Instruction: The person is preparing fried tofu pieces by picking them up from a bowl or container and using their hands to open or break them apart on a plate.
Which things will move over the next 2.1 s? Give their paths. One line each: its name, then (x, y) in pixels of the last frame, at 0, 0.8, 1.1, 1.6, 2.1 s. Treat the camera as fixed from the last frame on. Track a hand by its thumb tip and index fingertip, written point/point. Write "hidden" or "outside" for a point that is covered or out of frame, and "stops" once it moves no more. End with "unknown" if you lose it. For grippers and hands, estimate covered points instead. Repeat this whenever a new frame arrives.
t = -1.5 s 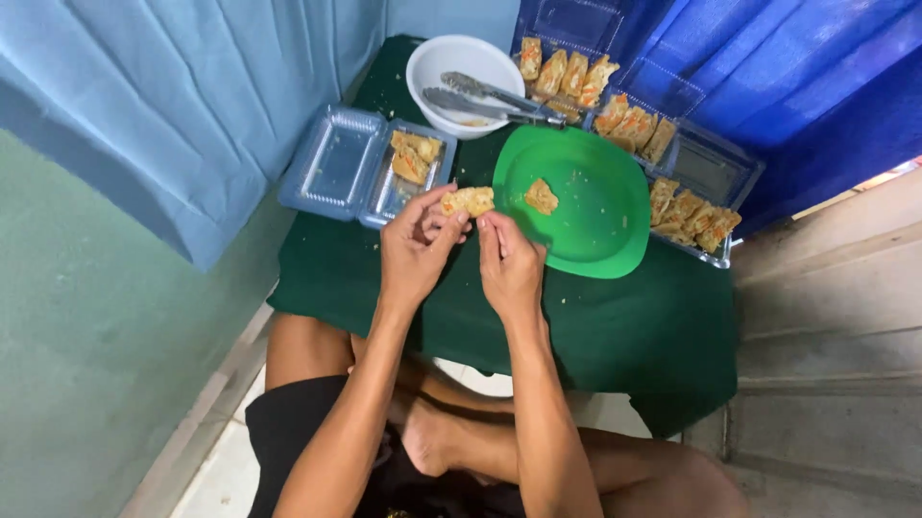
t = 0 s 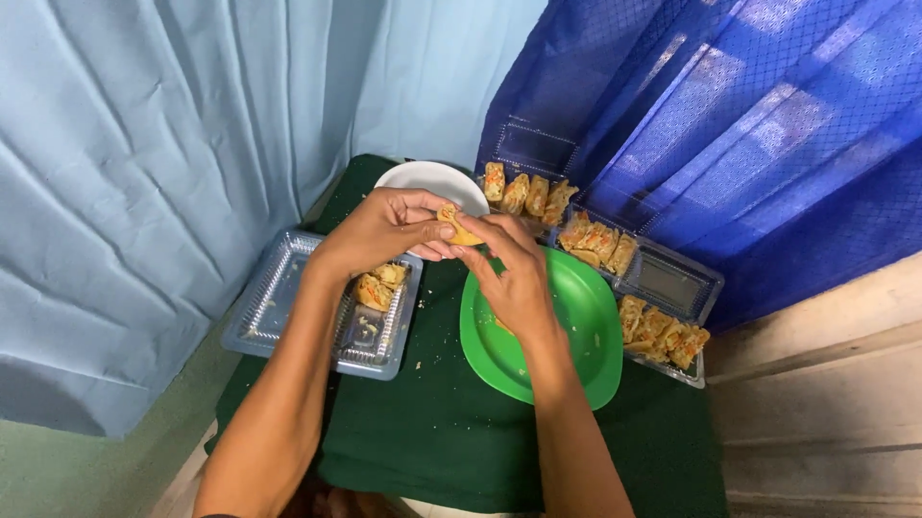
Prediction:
fried tofu piece: (458, 226) (462, 227) (464, 231) (448, 232) (370, 307)
left hand: (456, 232)/(465, 214) (457, 233)/(464, 217) (458, 238)/(459, 220) (443, 242)/(444, 220) (358, 319)/(359, 293)
right hand: (456, 248)/(459, 216) (498, 229)/(485, 203) (493, 222)/(488, 220) (456, 247)/(461, 227) (378, 317)/(368, 297)

